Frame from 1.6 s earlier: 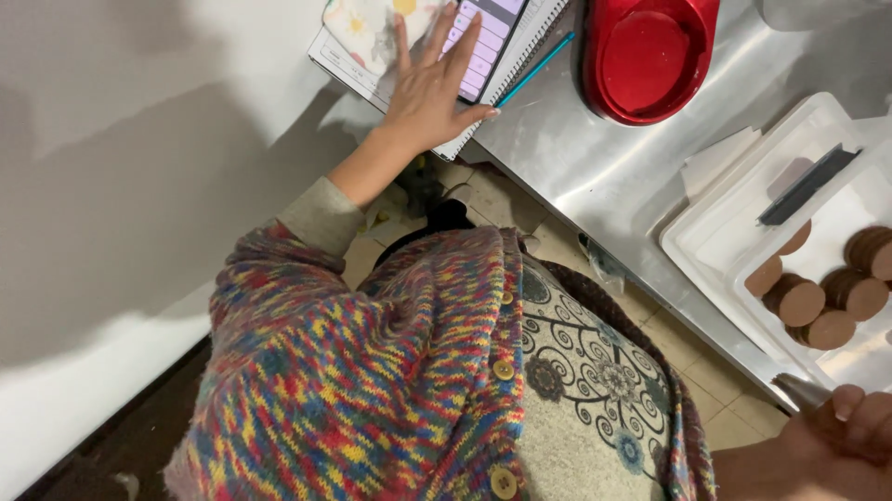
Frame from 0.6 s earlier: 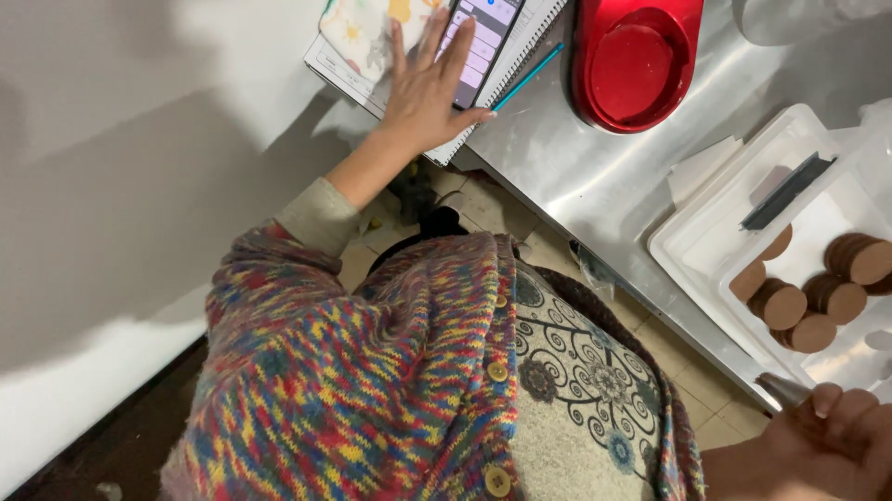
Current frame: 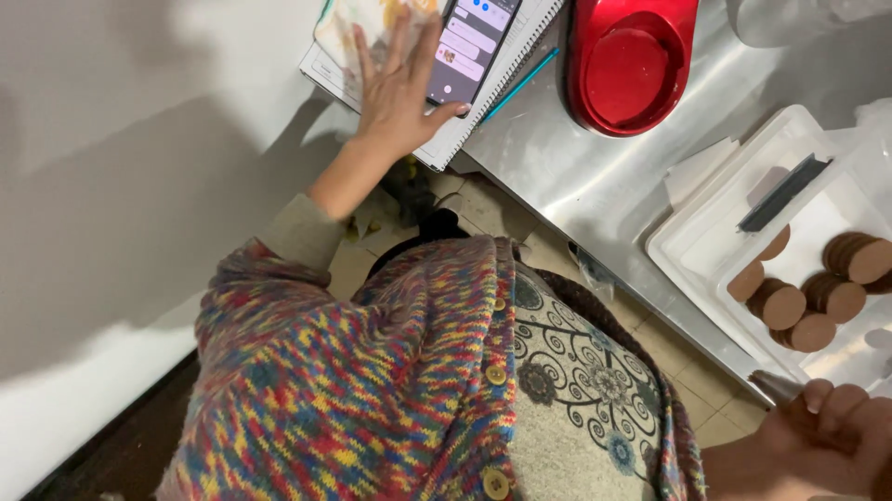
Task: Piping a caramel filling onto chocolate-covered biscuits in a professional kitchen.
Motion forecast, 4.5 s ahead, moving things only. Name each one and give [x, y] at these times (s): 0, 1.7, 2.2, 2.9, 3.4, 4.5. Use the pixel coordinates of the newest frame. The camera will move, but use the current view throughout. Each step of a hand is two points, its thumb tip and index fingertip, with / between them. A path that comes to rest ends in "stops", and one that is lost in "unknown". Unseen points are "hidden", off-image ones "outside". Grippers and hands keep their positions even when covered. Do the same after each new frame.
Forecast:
caramel-filled piping bag: [783, 390] [878, 459] [811, 410] [728, 309] [765, 328] [792, 289]
right hand: [875, 408]/[854, 446] [878, 427]/[867, 456] [780, 360]/[776, 380] [644, 305]/[692, 285] [645, 305]/[696, 295] [732, 220]/[755, 220]

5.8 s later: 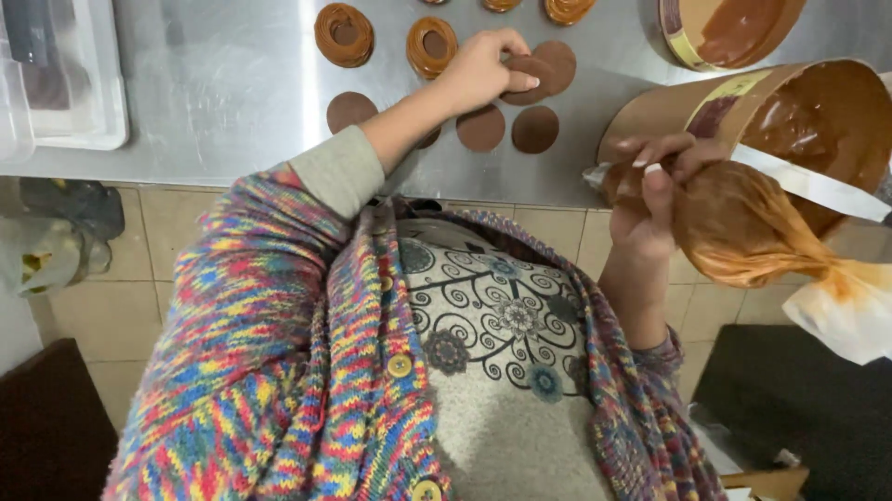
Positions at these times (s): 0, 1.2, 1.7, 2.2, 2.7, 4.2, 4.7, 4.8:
caramel-filled piping bag: [739, 223] [753, 191] [751, 193] [736, 182] [706, 204] [751, 168] [733, 188] [725, 196]
round chocolate biscuit: [523, 79] [521, 157] [525, 162] [523, 164] [524, 158] [532, 157] [529, 155] [525, 153]
left hand: [530, 85]/[524, 57] [485, 114]/[545, 108] [493, 113]/[559, 117] [481, 115]/[561, 120] [465, 103]/[554, 115] [463, 97]/[565, 112] [465, 96]/[566, 108] [463, 99]/[571, 115]
right hand: [652, 171]/[682, 167] [669, 126]/[692, 135] [673, 121]/[690, 136] [656, 113]/[671, 130] [611, 137]/[642, 154] [682, 96]/[709, 84] [641, 118]/[647, 144] [634, 121]/[642, 152]

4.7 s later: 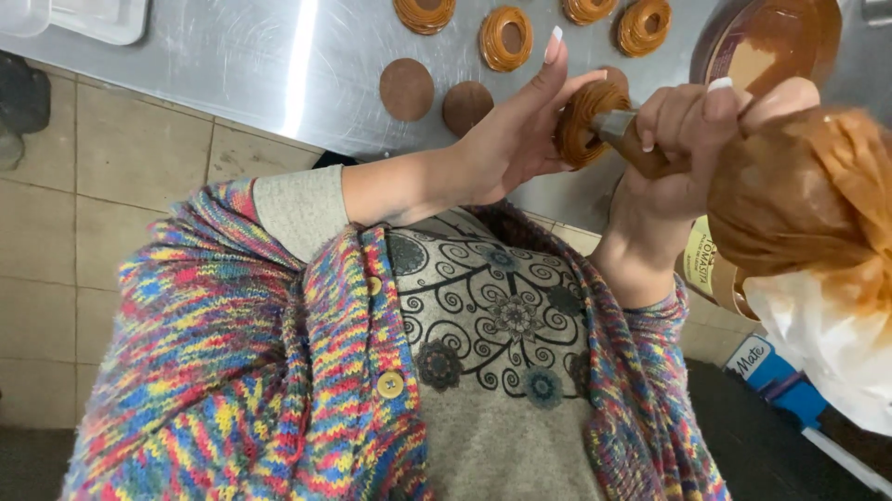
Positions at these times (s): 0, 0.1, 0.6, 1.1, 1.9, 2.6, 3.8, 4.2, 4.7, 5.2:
caramel-filled piping bag: [797, 192] [789, 199] [778, 202] [785, 175] [835, 204] [832, 278] [739, 171] [775, 221] [865, 352] [858, 336]
round chocolate biscuit: [592, 122] [591, 120] [588, 110] [588, 116] [586, 125] [549, 6] [565, 89] stops
round chocolate biscuit: [613, 78] [613, 78] [613, 78] [613, 78] [613, 78] [613, 78] [613, 78] [613, 78] [607, 50] [603, 36]
left hand: [545, 40]/[624, 79] [545, 42]/[630, 88] [529, 26]/[610, 63] [530, 36]/[613, 73] [548, 55]/[599, 85] outside [728, 172]/[804, 139] [738, 203]/outside outside [603, 41]/outside
right hand: [720, 104]/[714, 132] [714, 105]/[708, 140] [706, 119]/[723, 154] [744, 100]/[756, 137] [826, 116]/[797, 132] [797, 206]/[798, 224] [633, 117]/[617, 81] [701, 170]/[714, 152] [816, 279]/[835, 256] [812, 246]/[822, 250]

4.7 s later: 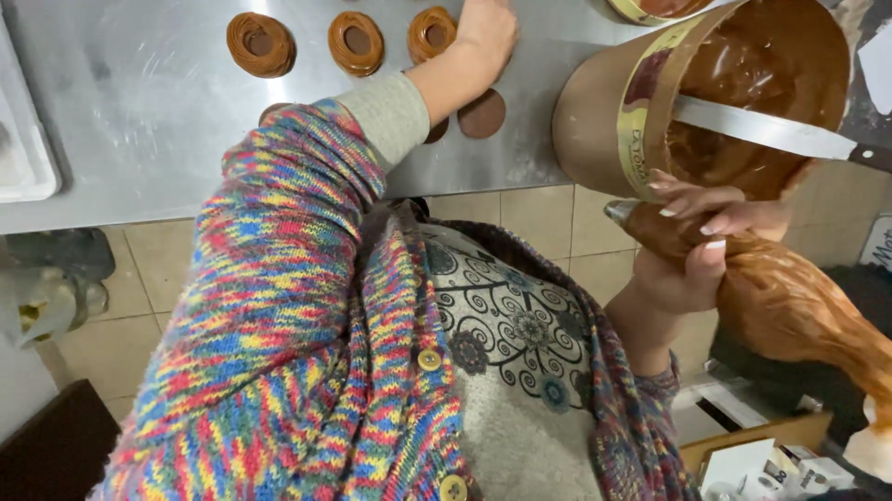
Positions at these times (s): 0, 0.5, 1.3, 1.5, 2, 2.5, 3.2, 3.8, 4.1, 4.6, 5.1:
caramel-filled piping bag: [783, 299] [792, 288] [732, 254] [730, 253] [725, 251] [701, 257] [694, 284] [754, 265] [744, 258] [709, 273] [701, 295]
round chocolate biscuit: [525, 83] [537, 80] [531, 196] [530, 199] [528, 204] [529, 200] [515, 190] [520, 201] [522, 204] [516, 203] [508, 195]
left hand: [498, 40]/[499, 31] [534, 85]/[540, 41] [487, 139]/[555, 163] [487, 142]/[561, 171] [485, 142]/[562, 169] [478, 138]/[565, 167] [456, 127]/[552, 153] [463, 136]/[555, 165] [468, 143]/[560, 167] [466, 142]/[559, 164] [461, 130]/[559, 160]
right hand: [715, 240]/[734, 216] [719, 213]/[738, 215] [667, 183]/[678, 196] [664, 183]/[674, 196] [657, 165]/[672, 186] [618, 177]/[640, 198] [607, 204]/[635, 224] [692, 179]/[696, 194] [685, 169]/[690, 188] [611, 184]/[651, 202] [606, 209]/[641, 227]

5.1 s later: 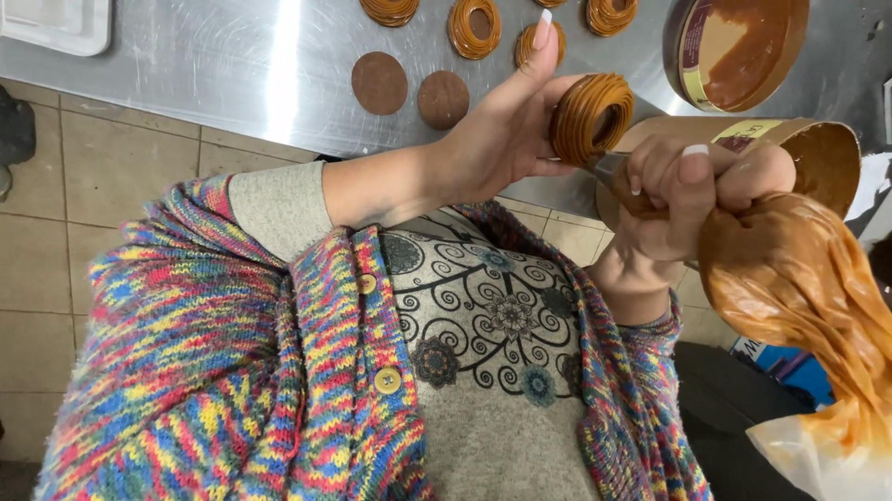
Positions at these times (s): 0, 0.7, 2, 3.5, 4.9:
caramel-filled piping bag: [783, 271] [808, 256] [826, 365] [634, 79] [790, 270]
round chocolate biscuit: [591, 120] [589, 135] [562, 49] [653, 84] [653, 84]
round chocolate biscuit: [379, 82] [379, 82] [379, 82] [379, 82] [501, 78]
left hand: [547, 22]/[632, 94] [541, 41]/[625, 102] outside [650, 111]/[647, 81] [488, 110]/[485, 37]
right hand: [699, 158]/[723, 187] [724, 134]/[761, 147] [821, 278]/[807, 284] [536, 107]/[563, 71] [762, 198]/[761, 198]

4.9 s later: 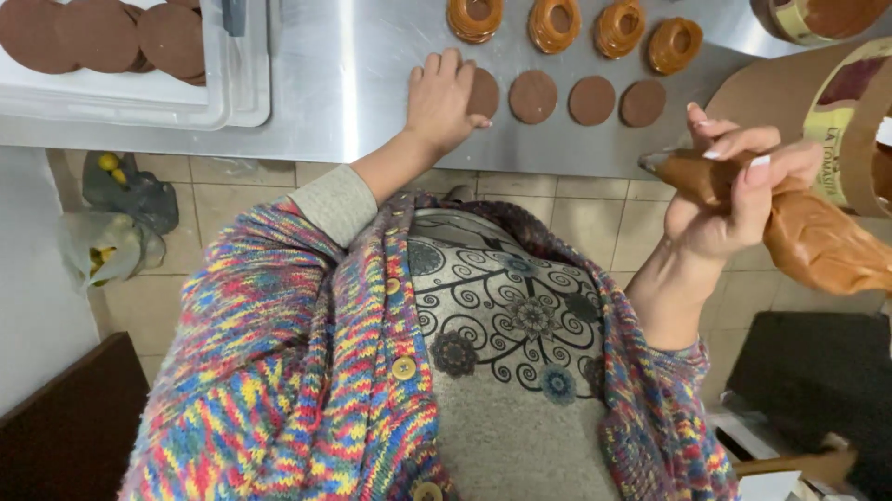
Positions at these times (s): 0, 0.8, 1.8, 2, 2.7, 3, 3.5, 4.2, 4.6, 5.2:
caramel-filled piping bag: [815, 239] [790, 196] [764, 184] [748, 185] [701, 216] [712, 228] [767, 211] [755, 191] [709, 223] [719, 230]
round chocolate biscuit: [477, 95] [511, 116] [512, 148] [509, 151] [500, 140] [497, 135] [498, 141] [492, 152] [483, 142] [485, 137]
left hand: [488, 124]/[470, 59] [470, 74]/[521, 80] [468, 80]/[567, 107] [468, 85]/[569, 114] [453, 76]/[568, 113] [438, 67]/[557, 89] [437, 72]/[562, 97] [453, 78]/[573, 107] [446, 66]/[563, 99] [427, 65]/[548, 81]
right hand: [760, 162]/[767, 162] [740, 126]/[724, 130] [691, 93]/[707, 108] [670, 90]/[692, 111] [603, 137]/[636, 155] [606, 143]/[646, 163] [670, 108]/[710, 130] [660, 74]/[702, 96] [599, 116]/[646, 136] [610, 124]/[665, 147]

